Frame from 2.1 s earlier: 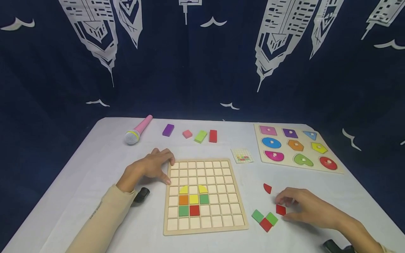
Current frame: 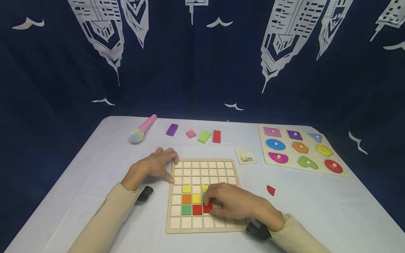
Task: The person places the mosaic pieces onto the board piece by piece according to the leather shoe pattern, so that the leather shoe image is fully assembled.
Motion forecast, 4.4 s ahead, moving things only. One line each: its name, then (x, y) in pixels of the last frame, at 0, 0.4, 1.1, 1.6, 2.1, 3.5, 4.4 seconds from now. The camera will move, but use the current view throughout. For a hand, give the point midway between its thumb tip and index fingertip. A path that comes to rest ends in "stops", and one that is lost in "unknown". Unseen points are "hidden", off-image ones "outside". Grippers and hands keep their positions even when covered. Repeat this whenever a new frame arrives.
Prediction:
light green square tile: (275, 220) (275, 220) (275, 220) (275, 220) (275, 220) (252, 201) (218, 208)
right hand: (211, 209) (211, 212) (219, 215) (241, 209) (270, 216) (255, 204) (222, 211)

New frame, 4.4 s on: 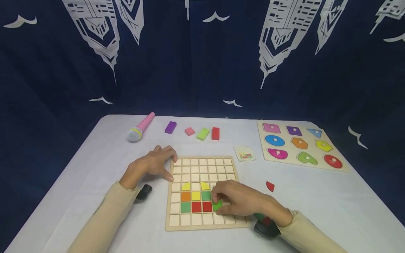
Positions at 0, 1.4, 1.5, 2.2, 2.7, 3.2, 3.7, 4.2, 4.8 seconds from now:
teal green square tile: (259, 216) (259, 212) (259, 211) (233, 200) (227, 202) (225, 205) (226, 205) stops
right hand: (221, 209) (258, 214) (259, 213) (236, 203) (231, 207) (230, 209) (232, 213) (236, 215) (263, 210)

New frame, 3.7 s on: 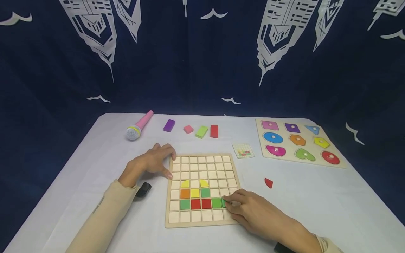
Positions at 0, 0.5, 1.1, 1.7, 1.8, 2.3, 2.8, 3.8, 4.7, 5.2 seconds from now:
red square tile: (266, 220) (266, 220) (266, 220) (261, 218) (258, 214) (222, 196) (215, 194) stops
red quarter-circle tile: (268, 183) (268, 183) (268, 183) (268, 183) (268, 183) (268, 183) (268, 183) (268, 183) (268, 179) (238, 177)
right hand: (231, 210) (235, 212) (262, 207) (265, 221) (262, 216) (228, 198) (222, 194) (224, 194) (271, 183) (243, 176)

